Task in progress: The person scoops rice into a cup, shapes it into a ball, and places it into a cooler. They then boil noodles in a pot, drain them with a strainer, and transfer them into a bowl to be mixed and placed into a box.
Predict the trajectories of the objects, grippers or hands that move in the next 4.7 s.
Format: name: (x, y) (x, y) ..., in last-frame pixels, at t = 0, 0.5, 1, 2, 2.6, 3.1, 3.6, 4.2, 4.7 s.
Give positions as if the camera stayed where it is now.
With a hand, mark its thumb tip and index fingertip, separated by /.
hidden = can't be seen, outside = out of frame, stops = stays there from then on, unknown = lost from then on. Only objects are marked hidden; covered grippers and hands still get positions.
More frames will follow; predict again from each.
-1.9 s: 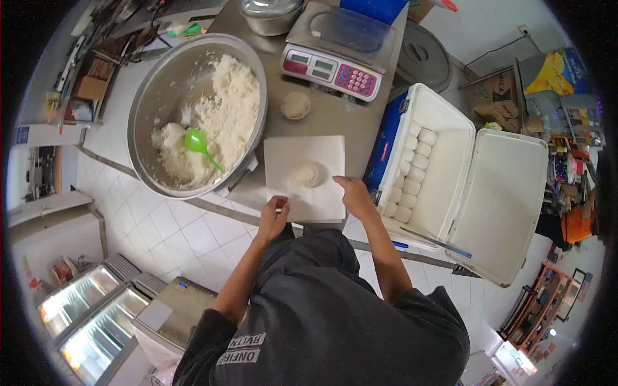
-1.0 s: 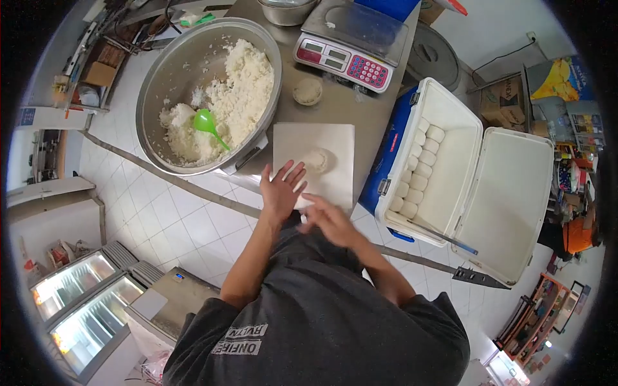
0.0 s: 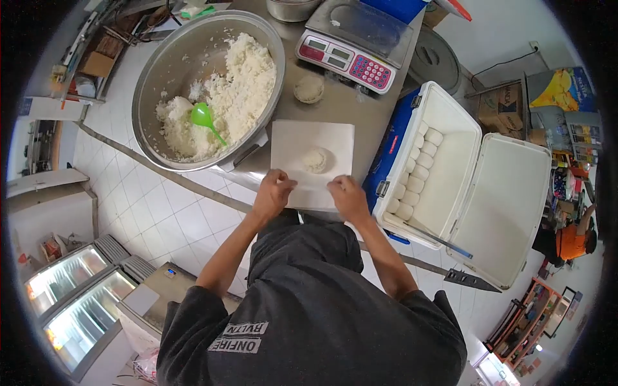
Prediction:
molded rice ball: (315, 160) hidden hidden (316, 163) (318, 162) (314, 167) (357, 181) (436, 186) (434, 159)
white wrapping paper sheet: (312, 162) (313, 154) (313, 146) (316, 162) (317, 160) (312, 163) (360, 179) (446, 185) (445, 157)
left hand: (292, 185)/(295, 183) (307, 172)/(308, 158) (317, 170)/(317, 153) (304, 171)/(305, 157) (301, 152)/(303, 149) (305, 172)/(301, 152) (360, 162)/(362, 171) (429, 166)/(420, 158) (419, 128)/(416, 112)
right hand: (330, 188)/(331, 182) (336, 139)/(338, 132) (319, 130)/(323, 120) (328, 175)/(330, 164) (330, 160)/(333, 155) (301, 161)/(326, 159) (353, 192)/(375, 173) (450, 186)/(447, 182) (449, 157)/(444, 156)

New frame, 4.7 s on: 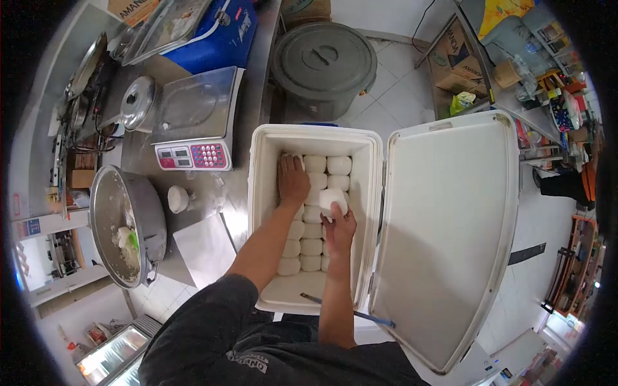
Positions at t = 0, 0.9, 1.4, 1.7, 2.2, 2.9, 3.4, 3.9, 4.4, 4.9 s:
small rice mold cup: (180, 200) (180, 200) (180, 200) (180, 200) (180, 200) (180, 200) (180, 200) (184, 210) (208, 271) (195, 259)
molded rice ball: (332, 202) (310, 163) hidden hidden hidden hidden hidden hidden hidden hidden
white wrapping paper sheet: (332, 202) (310, 163) hidden hidden hidden hidden hidden hidden hidden hidden
molded rice ball: (177, 199) (177, 199) (177, 199) (177, 199) (177, 199) (177, 199) (177, 199) (181, 210) (207, 272) (194, 262)
white wrapping paper sheet: (206, 249) (206, 249) (206, 249) (206, 249) (206, 249) (206, 249) (205, 261) (201, 272) stops
stack of white wrapping papers: (206, 249) (206, 249) (206, 249) (206, 249) (206, 249) (206, 249) (206, 260) (201, 272) stops
left hand: (305, 171)/(292, 154) (298, 186)/(289, 167) (263, 241)/(244, 222) (262, 242)/(244, 223) (262, 241)/(245, 220) (243, 246)/(234, 230) (210, 274)/(195, 257) (183, 268)/(172, 252) (185, 267)/(199, 264) (202, 270)/(186, 261)
right hand: (336, 201)/(338, 196) (292, 154)/(303, 152) (308, 214)/(313, 215) (291, 214)/(296, 220) (290, 202)/(301, 186) (298, 209)/(310, 198) (170, 233)/(177, 211) (172, 224)/(175, 202) (206, 315)/(222, 290) (238, 339)/(260, 323)

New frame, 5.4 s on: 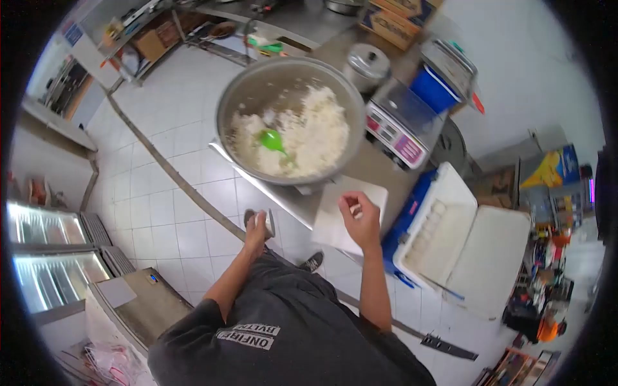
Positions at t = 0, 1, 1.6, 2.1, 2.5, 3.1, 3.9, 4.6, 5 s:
green plastic rice spoon: (273, 143) (272, 135) (259, 126) (259, 152) (270, 157) (285, 160) (267, 109) (249, 147) (254, 156)
small rice mold cup: (266, 226) (214, 139) (219, 137) (218, 135) (218, 134) (206, 126) (269, 115) (240, 96) (243, 99)
left hand: (260, 208)/(264, 212) (202, 123)/(209, 122) (220, 126)/(215, 116) (218, 124)/(213, 113) (219, 125)/(214, 113) (205, 111)/(205, 106) (257, 93)/(269, 98) (225, 75)/(237, 74) (226, 77)/(239, 78)
right hand: (341, 198)/(344, 196) (274, 130)/(277, 134) (268, 122)/(268, 121) (268, 146)/(266, 148) (275, 149)/(269, 156) (282, 151)/(278, 154) (268, 120)/(276, 109) (263, 145)/(256, 142) (265, 150)/(260, 151)

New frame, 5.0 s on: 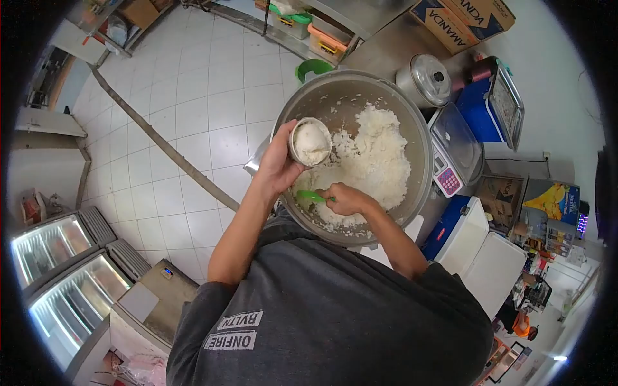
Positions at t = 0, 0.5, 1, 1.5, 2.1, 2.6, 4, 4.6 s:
green plastic rice spoon: (311, 196) (330, 212) (361, 168) (329, 162) (346, 157) (337, 159) (369, 179) (369, 179)
small rice mold cup: (310, 142) (308, 145) (312, 153) (326, 164) (338, 159) (329, 167) (345, 206) (417, 205)
left hand: (294, 118)/(312, 120) (291, 122)/(310, 122) (295, 133)/(312, 134) (324, 142)/(333, 146) (327, 137)/(340, 138) (322, 150)/(336, 151) (331, 176)/(356, 181) (391, 271)/(389, 267)
right hand: (330, 200)/(319, 194) (347, 210)/(332, 207) (375, 176)/(365, 163) (342, 192)/(343, 167) (359, 182)/(364, 160) (349, 179)/(342, 164) (329, 233)/(382, 184) (408, 203)/(435, 204)

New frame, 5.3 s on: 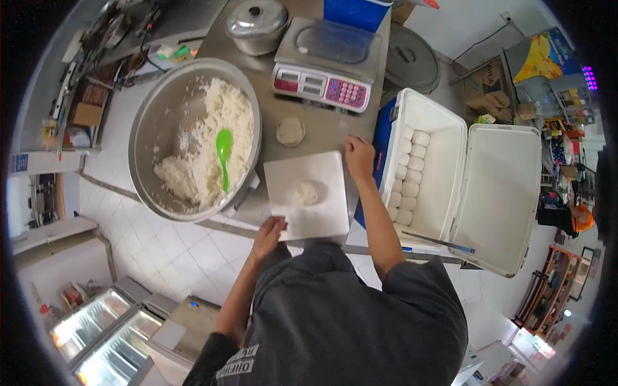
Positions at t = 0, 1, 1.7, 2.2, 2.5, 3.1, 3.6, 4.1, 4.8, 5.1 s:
molded rice ball: (306, 193) (306, 193) (306, 193) (306, 193) hidden hidden hidden hidden (310, 206) (311, 205)
white wrapping paper sheet: (306, 196) (307, 197) (306, 199) (306, 199) (303, 197) (302, 195) (306, 206) (308, 212) (311, 205) (311, 205)
left hand: (281, 219)/(284, 217) (292, 218)/(287, 210) (288, 235)/(293, 228) (277, 204)/(277, 197) (312, 227)/(311, 213) (309, 224)/(308, 209) (308, 225)/(309, 211) (307, 231)/(313, 218) (294, 207)/(286, 191) (295, 205)/(295, 201)
right hand: (348, 140)/(349, 132) (327, 212)/(328, 206) (329, 232)/(325, 224) (325, 196)/(323, 190) (310, 180)/(308, 172) (311, 184)/(308, 179) (315, 212)/(313, 207) (316, 219)/(315, 209) (327, 204)/(334, 196) (324, 200)/(326, 198)

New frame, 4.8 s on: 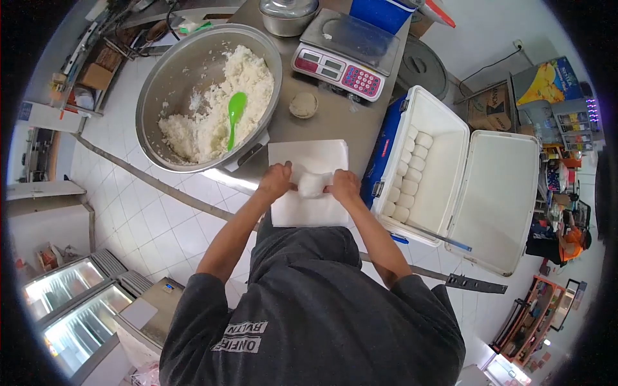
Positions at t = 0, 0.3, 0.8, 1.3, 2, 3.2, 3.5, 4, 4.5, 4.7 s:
small rice mold cup: (304, 105) (304, 105) (304, 105) (304, 105) (304, 105) (304, 105) (304, 105) (308, 108) (306, 177) (314, 164)
molded rice ball: (311, 185) (311, 184) (308, 185) (311, 169) (400, 193) (396, 209) stops
white wrapping paper sheet: (311, 185) (312, 185) (308, 189) (313, 173) (393, 194) (396, 209) stops
stack of white wrapping papers: (309, 183) (309, 183) (309, 183) (309, 183) (309, 183) (309, 183) (311, 168) stops
left hand: (296, 181)/(290, 164) (298, 178)/(298, 174) (307, 200)/(295, 177) (307, 183)/(302, 163) (409, 190)/(409, 192) (308, 172)/(310, 175) (301, 187)/(299, 173) (297, 186)/(294, 172) (309, 160)/(312, 157) (327, 172)/(328, 154)
right hand: (329, 183)/(338, 176) (327, 178)/(329, 177) (304, 194)/(320, 178) (303, 168)/(321, 165) (404, 204)/(422, 187) (398, 194)/(397, 195) (407, 133)/(409, 134) (294, 114)/(324, 91) (328, 207)/(366, 186) (349, 238)/(383, 225)

